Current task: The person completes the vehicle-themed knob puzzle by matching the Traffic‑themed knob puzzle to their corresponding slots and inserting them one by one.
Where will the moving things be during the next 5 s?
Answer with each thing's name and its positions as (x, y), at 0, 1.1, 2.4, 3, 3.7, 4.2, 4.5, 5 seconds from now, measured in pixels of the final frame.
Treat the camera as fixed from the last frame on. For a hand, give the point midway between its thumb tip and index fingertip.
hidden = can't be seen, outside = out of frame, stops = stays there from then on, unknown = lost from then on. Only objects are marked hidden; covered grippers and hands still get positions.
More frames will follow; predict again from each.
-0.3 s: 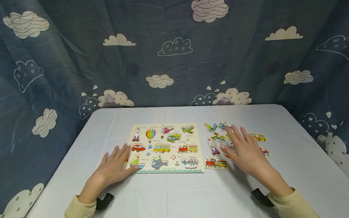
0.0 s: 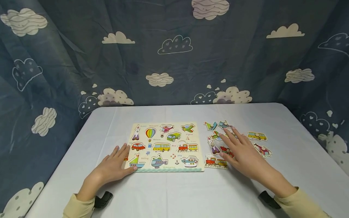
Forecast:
red train puzzle piece: (216, 163) (216, 162) (207, 149) (196, 145) (188, 148) stops
right hand: (224, 143) (220, 162) (211, 150) (200, 144) (192, 147) (192, 147) (197, 141) (213, 140)

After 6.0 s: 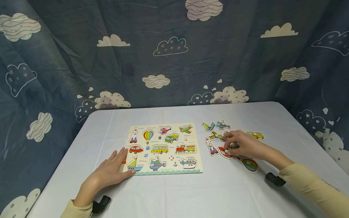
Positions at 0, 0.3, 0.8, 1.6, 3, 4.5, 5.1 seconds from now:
red car puzzle piece: (225, 153) (226, 153) (225, 152) (225, 149) (184, 143) (143, 145) (135, 148)
right hand: (230, 152) (230, 152) (229, 151) (229, 149) (189, 143) (150, 144) (141, 146)

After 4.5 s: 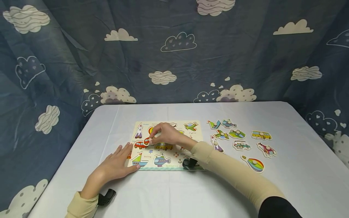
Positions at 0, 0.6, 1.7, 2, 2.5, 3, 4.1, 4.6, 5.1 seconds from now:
red car puzzle piece: (149, 142) (141, 144) stops
right hand: (155, 141) (146, 143) (147, 143) (149, 141) (161, 138) (178, 141) (217, 144) (237, 145) (247, 144)

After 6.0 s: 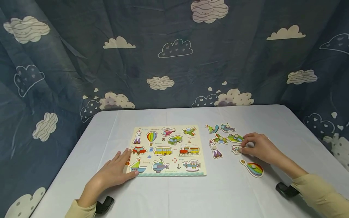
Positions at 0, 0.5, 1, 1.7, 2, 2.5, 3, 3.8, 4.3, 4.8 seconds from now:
white ship puzzle piece: (239, 150) (240, 150) (239, 149) (230, 149) (222, 149) (211, 152) (200, 156) (192, 165) stops
right hand: (243, 149) (243, 150) (242, 148) (234, 148) (227, 150) (216, 151) (205, 156) (197, 163) (195, 165) (197, 162)

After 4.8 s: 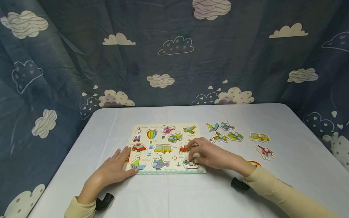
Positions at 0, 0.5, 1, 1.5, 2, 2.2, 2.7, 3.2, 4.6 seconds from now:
green and yellow airplane puzzle piece: (220, 137) (220, 137) (220, 137) (220, 137) (220, 137) (220, 137) (220, 137) (220, 137) (212, 133)
right hand: (197, 160) (209, 155) (221, 150) (232, 144) (234, 138) (231, 137) (226, 137) (225, 137) (217, 132)

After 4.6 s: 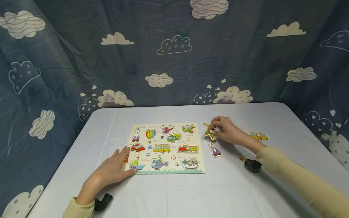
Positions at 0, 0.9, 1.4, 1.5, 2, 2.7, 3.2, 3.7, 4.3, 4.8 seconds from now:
green and yellow airplane puzzle piece: (210, 133) (197, 130) (191, 129) stops
right hand: (215, 131) (201, 128) (195, 128) (194, 128) (193, 129) (193, 130) (192, 129) (192, 129) (193, 128) (205, 126)

